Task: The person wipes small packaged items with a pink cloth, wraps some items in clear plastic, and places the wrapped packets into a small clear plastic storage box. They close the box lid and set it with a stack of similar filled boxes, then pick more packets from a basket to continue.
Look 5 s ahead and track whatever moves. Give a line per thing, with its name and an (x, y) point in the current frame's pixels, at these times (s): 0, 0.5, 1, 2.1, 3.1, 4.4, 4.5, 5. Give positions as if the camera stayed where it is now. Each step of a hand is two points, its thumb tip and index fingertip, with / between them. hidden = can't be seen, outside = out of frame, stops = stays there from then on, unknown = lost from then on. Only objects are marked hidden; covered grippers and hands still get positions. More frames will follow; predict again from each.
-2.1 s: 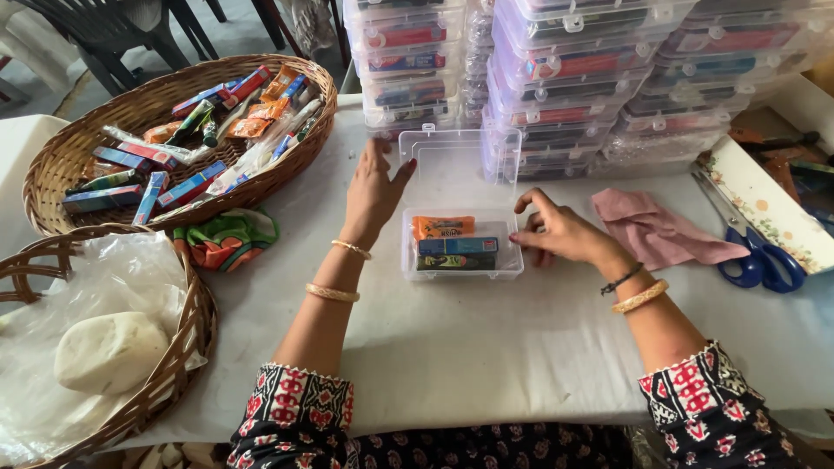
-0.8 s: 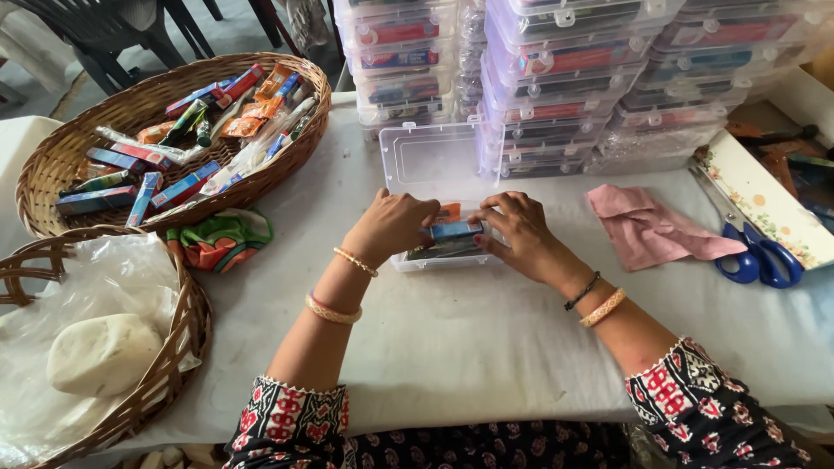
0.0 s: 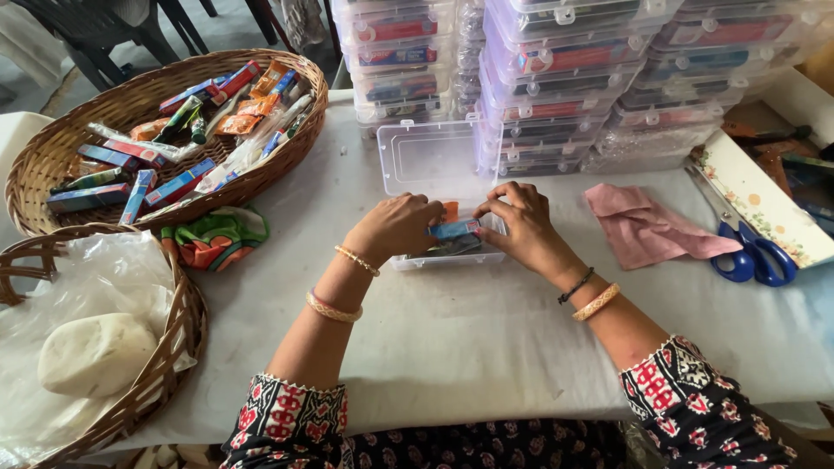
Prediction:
clear plastic storage box: (447, 236) (447, 235) (446, 235) (449, 217) (455, 190) stops
blue toothpaste carton: (451, 229) (451, 229) (443, 232) (445, 220) (451, 195) (455, 185) stops
left hand: (438, 238)/(436, 218) (430, 219)/(431, 218) (435, 203)/(418, 201) (421, 221)/(408, 173) (426, 182)/(402, 155) (434, 201)/(431, 159) (429, 197)/(429, 160) (421, 183)/(426, 163)
right hand: (475, 234)/(478, 216) (477, 233)/(477, 216) (478, 229)/(484, 219) (508, 201)/(507, 189) (491, 224)/(495, 188) (490, 220)/(503, 181) (492, 219)/(504, 181) (498, 207)/(500, 180)

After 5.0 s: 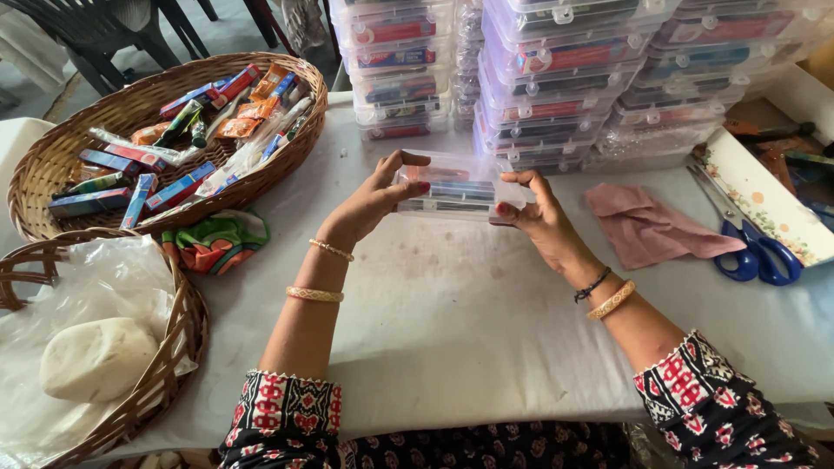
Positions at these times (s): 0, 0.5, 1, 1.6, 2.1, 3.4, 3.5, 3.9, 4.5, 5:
clear plastic storage box: (460, 188) (461, 192) (462, 192) (467, 193) (454, 187) (412, 172) (416, 168) (420, 157) (410, 166) (410, 166)
blue toothpaste carton: (457, 189) (460, 194) (459, 194) (464, 193) (455, 190) (407, 178) (413, 174) (421, 161) (411, 169) (411, 169)
pink cloth: (650, 225) (650, 225) (650, 225) (650, 225) (650, 225) (650, 225) (650, 225) (650, 225) (614, 259) (577, 276)
left hand: (424, 185)/(428, 165) (425, 189)/(431, 172) (425, 190)/(429, 173) (431, 195)/(430, 175) (420, 185)/(411, 149) (368, 167)/(342, 144) (373, 170)/(350, 157) (395, 186)/(371, 164) (389, 185)/(361, 160) (254, 164)/(240, 151)
right hand: (501, 208)/(502, 181) (501, 206)/(506, 184) (493, 220)/(506, 184) (494, 223)/(508, 187) (504, 204)/(506, 187) (483, 256)/(482, 243) (482, 256)/(480, 241) (481, 258)/(480, 240) (568, 217)/(590, 208) (526, 236)/(534, 227)

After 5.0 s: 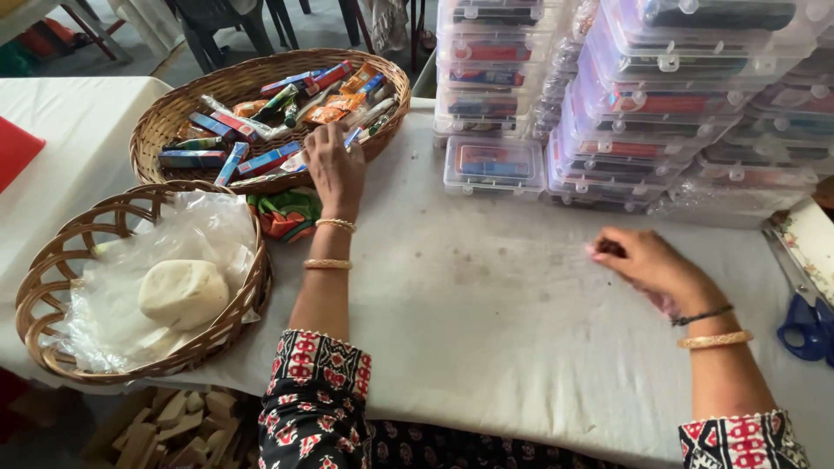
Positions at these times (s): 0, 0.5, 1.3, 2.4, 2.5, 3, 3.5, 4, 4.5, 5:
pink cloth: (652, 293) (532, 272) (549, 263) (550, 274) (567, 281) (584, 243) (518, 234) (543, 232) (572, 198) (529, 228)
orange soap packet: hidden hidden hidden hidden hidden (474, 240) (510, 274) (488, 254) (509, 233) (549, 267)
red Colgate toothpaste carton: hidden hidden hidden hidden (352, 70) (506, 228) (521, 260) (537, 238) stops
left hand: (354, 140)/(346, 126) (330, 117)/(322, 106) (317, 85)/(311, 87) (314, 90)/(309, 84) (356, 83)/(337, 78) (505, 219)/(507, 207) (536, 250)/(540, 216) (527, 237)/(529, 212) (509, 214)/(511, 195) (533, 245)/(533, 210)
right hand: (595, 252)/(604, 245) (525, 281)/(531, 285) (537, 265)/(539, 271) (535, 268)/(536, 272) (543, 271)/(542, 271) (579, 256)/(572, 241) (537, 247)/(536, 219) (558, 238)/(553, 226) (577, 224)/(592, 230) (546, 251)/(545, 225)

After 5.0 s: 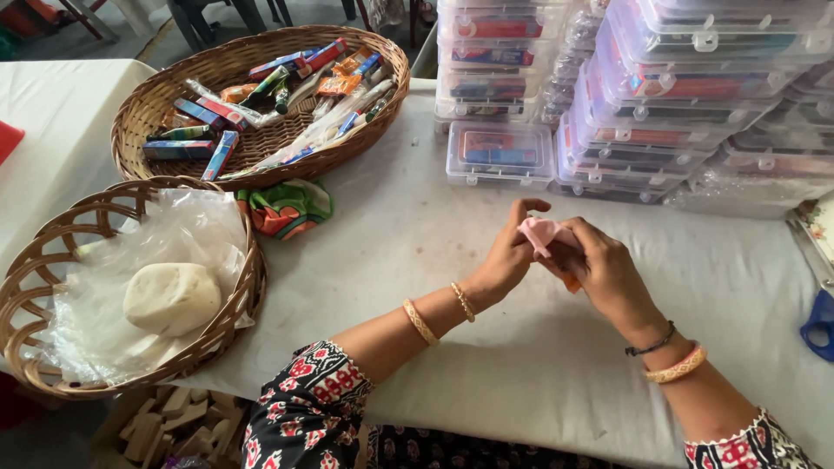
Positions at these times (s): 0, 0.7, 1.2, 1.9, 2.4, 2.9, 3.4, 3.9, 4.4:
pink cloth: (546, 236) (544, 235) (583, 210) (563, 226) (558, 230) (558, 222) (542, 253) (556, 240) (564, 229)
orange soap packet: (566, 272) (539, 260) (488, 242) (501, 234) stops
small dark bottle with green cap: (266, 87) (266, 87) (266, 87) (266, 87) (276, 90) (392, 110) (459, 159) (541, 219) (554, 238)
left hand: (544, 243)/(544, 205) (537, 224)/(536, 193) (499, 212)/(501, 201) (345, 98)/(341, 91) (306, 122)/(298, 118) (375, 86)/(372, 83) (537, 229)/(544, 220) (536, 226)/(540, 210) (554, 245)/(554, 228)
right hand: (559, 251)/(559, 222) (551, 260)/(544, 241) (599, 214)/(607, 197) (585, 229)/(576, 229) (575, 231)/(575, 226) (576, 228)/(572, 209) (539, 261)/(535, 226) (561, 243)/(547, 245) (581, 226)/(581, 209)

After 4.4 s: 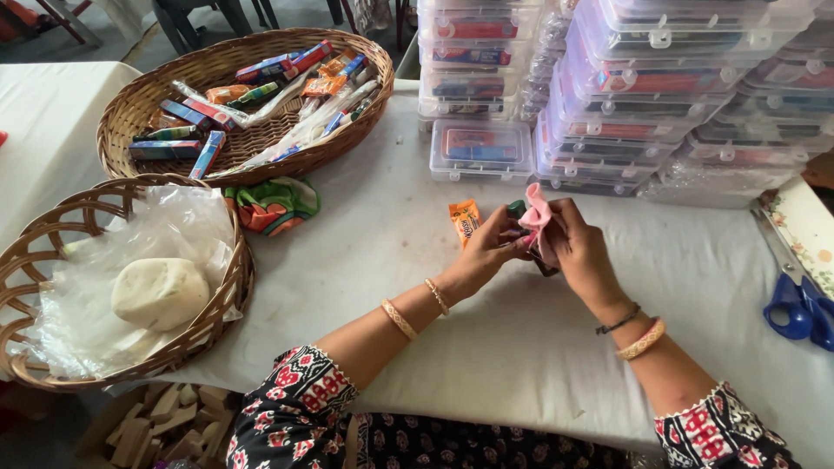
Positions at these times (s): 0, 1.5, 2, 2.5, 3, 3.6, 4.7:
pink cloth: (538, 221) (509, 212) (521, 212) (538, 210) (543, 220) (529, 236) (550, 220)
red Colgate toothpaste carton: (524, 235) (524, 235) (524, 235) (524, 235) (524, 235) hidden (555, 253)
small dark bottle with green cap: (525, 229) hidden (517, 207) (520, 215) (509, 206) (504, 237) (522, 248)
left hand: (530, 238)/(530, 221) (524, 238)/(525, 207) (514, 227)/(512, 205) (516, 221)/(513, 203) (499, 201)/(498, 187) (504, 226)/(494, 199) (519, 228)/(519, 186)
right hand: (553, 218)/(554, 201) (510, 249)/(510, 204) (521, 243)/(532, 193) (525, 248)/(504, 235) (529, 236)/(535, 258) (547, 248)/(520, 215) (564, 226)/(538, 260)

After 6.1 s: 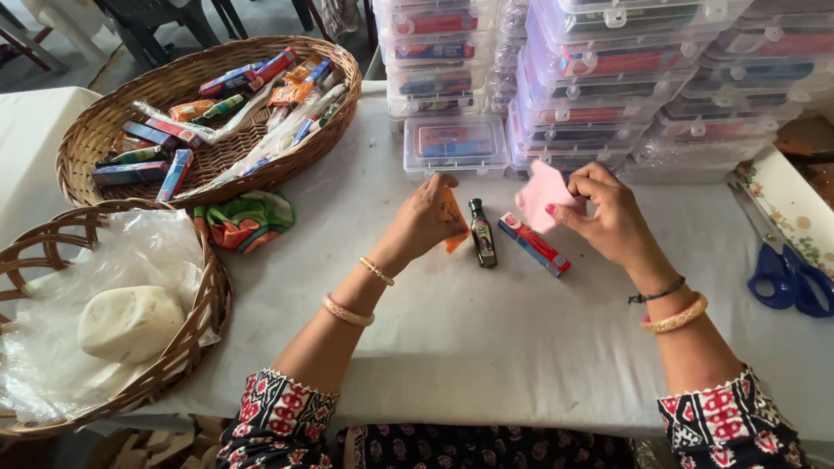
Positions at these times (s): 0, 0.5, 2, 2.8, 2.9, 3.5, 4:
pink cloth: (543, 197) (478, 211) (571, 267) stops
orange soap packet: (451, 220) hidden (461, 260) (478, 263) (478, 263) (466, 262) (466, 262)
left hand: (469, 229)/(455, 183) (483, 219)/(494, 205) (464, 229)/(468, 223) (474, 241)/(471, 221) (472, 240)/(471, 224) (462, 229)/(470, 219) (449, 215)/(446, 182)
right hand: (550, 214)/(569, 204) (486, 257)/(484, 233) (532, 243)/(549, 232) (528, 226)/(546, 225) (531, 226)/(552, 228) stops

